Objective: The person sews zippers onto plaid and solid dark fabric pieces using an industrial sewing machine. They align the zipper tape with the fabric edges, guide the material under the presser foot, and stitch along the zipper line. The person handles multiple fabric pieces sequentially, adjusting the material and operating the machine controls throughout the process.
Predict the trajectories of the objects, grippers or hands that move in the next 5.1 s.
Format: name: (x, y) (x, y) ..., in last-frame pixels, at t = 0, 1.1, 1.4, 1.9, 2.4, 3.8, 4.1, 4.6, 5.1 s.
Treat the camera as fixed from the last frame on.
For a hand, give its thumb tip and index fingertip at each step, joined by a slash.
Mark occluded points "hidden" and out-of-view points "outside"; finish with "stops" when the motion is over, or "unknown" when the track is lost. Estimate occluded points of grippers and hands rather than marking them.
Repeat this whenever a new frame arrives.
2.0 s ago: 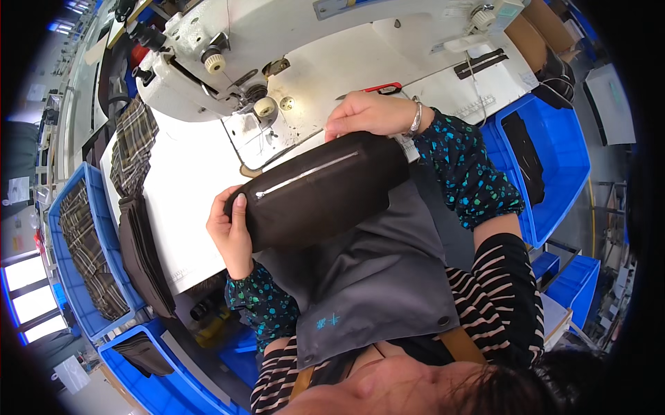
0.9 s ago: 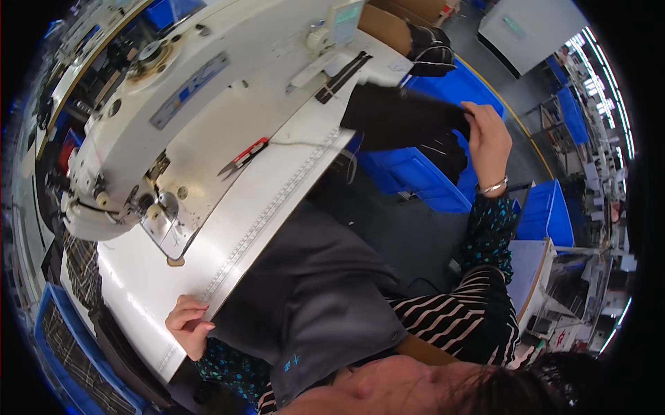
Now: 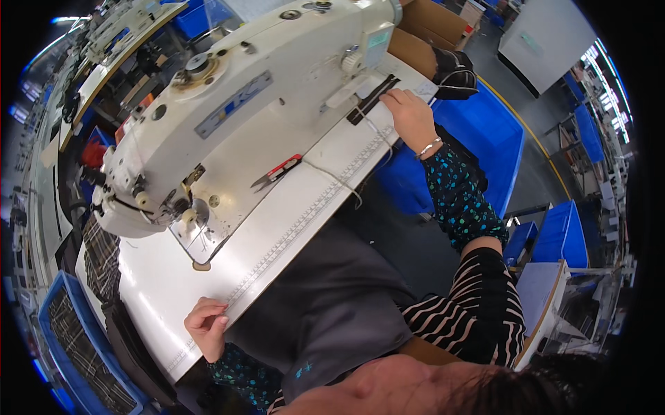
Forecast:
brown zipper with silver teeth: (373, 100) (323, 166) (338, 173) (362, 154) (335, 198) (279, 249) (277, 253) (242, 212) (234, 215)
plaid fabric piece: (102, 251) (92, 254) (99, 237) (100, 235) (98, 239) (199, 302) (215, 285) (198, 259) (189, 255)
red thread snips: (277, 172) (308, 157) (317, 169) (346, 145) (290, 120) stops
left hand: (228, 316)/(222, 310) (107, 244)/(108, 247) (110, 238)/(109, 240) (104, 247)/(102, 242) (110, 243)/(103, 246) (234, 314)/(237, 300) (242, 288)/(237, 281) (213, 263)/(197, 239) (211, 255)/(199, 236)
right hand: (392, 107)/(383, 97) (345, 159)/(325, 155) (342, 170)/(335, 163) (364, 152)/(358, 144) (327, 196)/(343, 177) (297, 239)/(289, 224) (294, 272)/(288, 256) (258, 231)/(251, 229) (246, 236)/(241, 234)

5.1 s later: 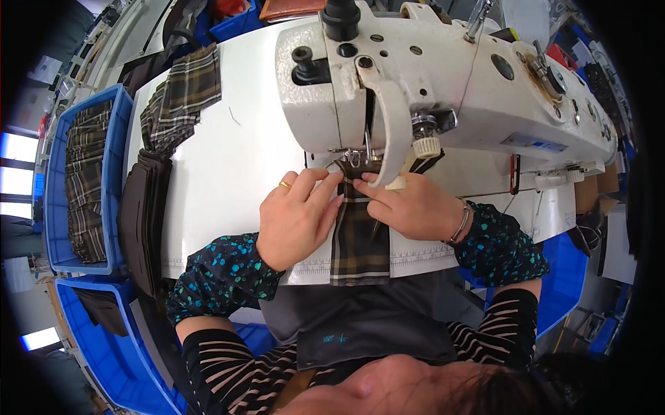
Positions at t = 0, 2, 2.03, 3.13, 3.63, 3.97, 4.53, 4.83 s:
brown zipper with silver teeth: (397, 192) (391, 199) (391, 207) (386, 201) (366, 236) (363, 213) (368, 224) (368, 226)
plaid fabric piece: (361, 223) (364, 234) (364, 233) (375, 235) (370, 257) (383, 234) stops
left hand: (330, 201)/(338, 175) (328, 219)/(341, 179) (328, 218)/(341, 179) (357, 217)/(355, 175) (355, 232)/(351, 187) (351, 231)/(347, 181) (351, 235)/(355, 182) (347, 234)/(357, 185)
right hand: (380, 213)/(378, 208) (390, 200)/(383, 189) (385, 202)/(377, 190) (390, 194)/(382, 179) (372, 222)/(366, 211) (368, 206)/(359, 193) (372, 214)/(361, 199) (377, 206)/(369, 191)

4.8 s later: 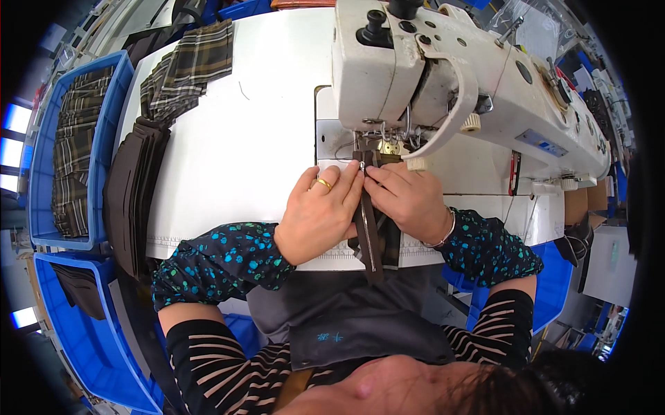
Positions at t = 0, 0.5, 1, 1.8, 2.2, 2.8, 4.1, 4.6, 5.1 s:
brown zipper with silver teeth: (367, 215) (366, 212) (368, 209) (369, 201) (342, 180) (330, 162) (341, 166) (343, 167) (350, 169)
plaid fabric piece: (384, 220) (384, 218) (384, 218) (384, 212) (365, 162) (357, 164) (370, 168) (373, 168) (378, 177)
white cord: (509, 210) (509, 210) (509, 210) (509, 210) (509, 210) (509, 210) (508, 254) (447, 195) hidden
left hand: (344, 222)/(359, 173) (350, 216)/(358, 172) (350, 218)/(359, 168) (355, 204)/(356, 152) (343, 216)/(334, 156) (345, 217)/(323, 160) (351, 219)/(328, 157) (357, 222)/(337, 158) (366, 226)/(343, 165)
right hand: (377, 196)/(370, 180) (376, 199)/(370, 177) (377, 208)/(372, 175) (379, 195)/(374, 167) (358, 224)/(368, 217) (525, 136)/(525, 135) (591, 349)/(583, 349) (435, 133)/(437, 123) (455, 47)/(462, 45)

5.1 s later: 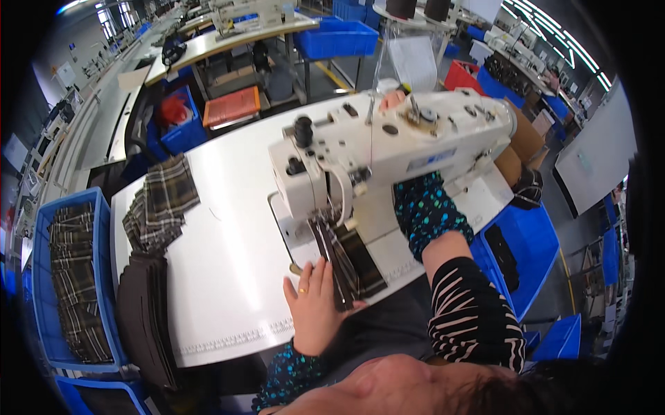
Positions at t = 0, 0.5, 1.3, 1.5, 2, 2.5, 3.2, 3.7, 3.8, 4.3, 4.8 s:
brown zipper with silver teeth: (331, 264) (343, 271) (345, 272) (346, 272) (346, 272) (341, 265) stops
dark thread spool with yellow core: (401, 91) (393, 98) (394, 97) (393, 95) (390, 96) (388, 103) (394, 99) (396, 100) (397, 101) (396, 94) (396, 94)
left hand: (361, 303)/(325, 263) (363, 316)/(331, 276) (364, 317)/(336, 276) (366, 317)/(336, 277) (363, 318)/(335, 277) (365, 311)/(335, 273) stops
right hand: (383, 113)/(388, 108) (407, 87)/(410, 87) (407, 87)/(406, 77) (402, 80)/(403, 75) (389, 79)/(397, 75) (392, 83)/(396, 73) (390, 96)/(403, 86) (388, 87)/(404, 90) (387, 92)/(403, 95) (382, 108)/(396, 109) (378, 117)/(389, 114)

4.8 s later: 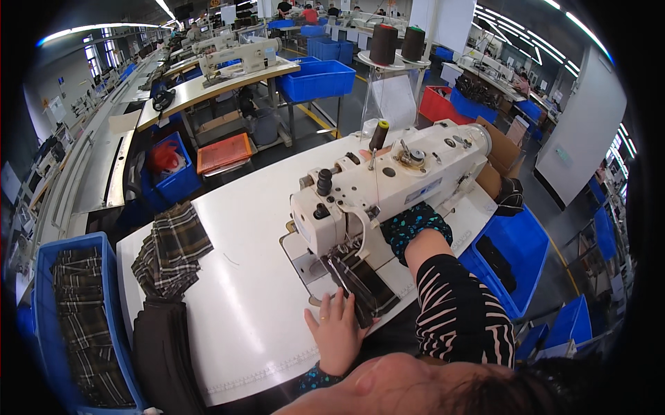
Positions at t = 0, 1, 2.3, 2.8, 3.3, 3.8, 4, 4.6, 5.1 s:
brown zipper with silver teeth: (348, 289) (364, 293) (339, 291) (353, 291) (352, 290) (352, 289) (352, 289) (351, 288) (345, 289)
plaid fabric piece: (369, 282) (356, 288) (354, 279) stops
left hand: (375, 318)/(348, 295) (357, 327)/(339, 305) (324, 338)/(323, 319) (351, 325)/(353, 314) (350, 334)/(354, 322) (356, 334)/(361, 319) (358, 339)/(362, 324) (356, 332)/(353, 316) (351, 305)/(330, 275)
right hand: (365, 157)/(374, 153) (380, 313)/(372, 305) (377, 312)/(364, 309) (371, 329)/(364, 322) (373, 333)/(364, 327) (375, 331)/(371, 325) (376, 332)/(373, 324) (376, 330)/(368, 325) (374, 323)/(365, 311)

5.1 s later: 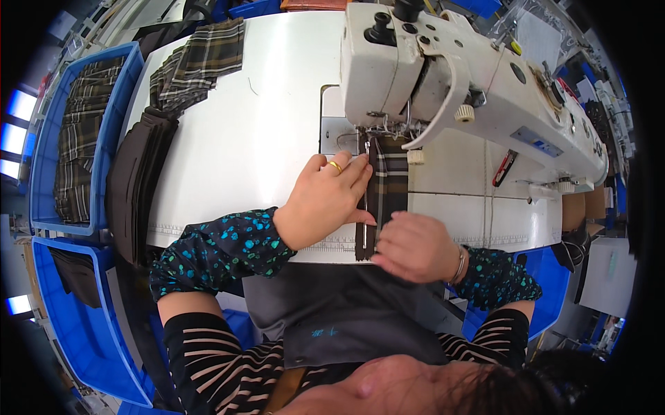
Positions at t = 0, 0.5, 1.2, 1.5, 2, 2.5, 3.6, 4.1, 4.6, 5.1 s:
brown zipper with silver teeth: (367, 195) (365, 192) (366, 213) stops
dark fabric panel with slit: (133, 182) (133, 182) (129, 172) (129, 170) (129, 172) (127, 172) (331, 226) (328, 229) (327, 224) (331, 223)
left hand: (365, 219)/(365, 168) (367, 206)/(353, 141) (137, 175)/(135, 172) (137, 173)/(137, 168) (129, 179)/(132, 169) (129, 184)/(132, 170) (358, 217)/(359, 188) (343, 141)/(336, 139) (344, 193)/(355, 155) (348, 180)/(358, 145)
right hand: (375, 258)/(376, 237) (376, 209)/(373, 161) (369, 210)/(364, 161) (369, 206)/(365, 159) (367, 205)/(364, 158) unknown

